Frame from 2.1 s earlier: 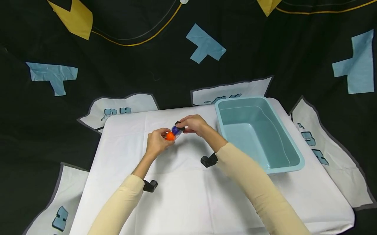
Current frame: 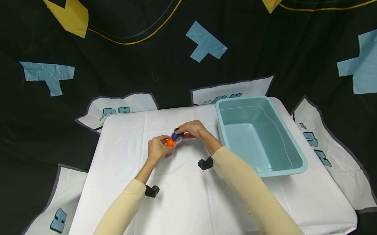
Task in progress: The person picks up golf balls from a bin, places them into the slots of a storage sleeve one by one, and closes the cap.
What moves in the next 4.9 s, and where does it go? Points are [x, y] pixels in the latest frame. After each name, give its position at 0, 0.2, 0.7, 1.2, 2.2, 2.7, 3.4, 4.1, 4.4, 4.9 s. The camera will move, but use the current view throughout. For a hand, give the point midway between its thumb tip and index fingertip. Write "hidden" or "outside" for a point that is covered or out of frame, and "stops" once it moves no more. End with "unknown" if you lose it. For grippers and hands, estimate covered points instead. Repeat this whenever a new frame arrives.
clear sleeve with orange and blue golf balls: [171, 141] [172, 141] [172, 141] [172, 141] [173, 141] [173, 141] [174, 140] [182, 135] [185, 133] [191, 133]
black sleeve cap: [179, 132] [179, 132] [180, 132] [180, 131] [180, 132] [180, 132] [180, 132] [186, 124] [188, 121] [193, 121]
left hand: [174, 143] [174, 142] [173, 143] [174, 143] [174, 143] [175, 142] [175, 141] [183, 136] [186, 134] [193, 133]
right hand: [178, 130] [178, 130] [178, 131] [178, 131] [179, 131] [180, 132] [184, 126] [207, 116] [219, 114] [231, 114]

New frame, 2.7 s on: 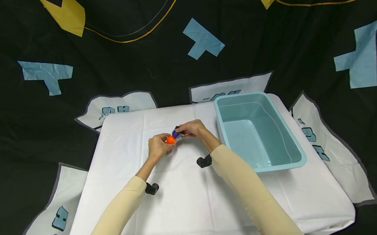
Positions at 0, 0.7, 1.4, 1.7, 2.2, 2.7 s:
clear sleeve with orange and blue golf balls: [172, 138] [173, 137] [181, 133] [184, 131] [190, 130] [189, 134]
black sleeve cap: [179, 130] [179, 130] [185, 122] [187, 119] [191, 118] [189, 124]
left hand: [174, 140] [174, 139] [182, 133] [185, 131] [192, 130] [191, 134]
right hand: [178, 129] [183, 123] [205, 113] [217, 111] [229, 111] [233, 114]

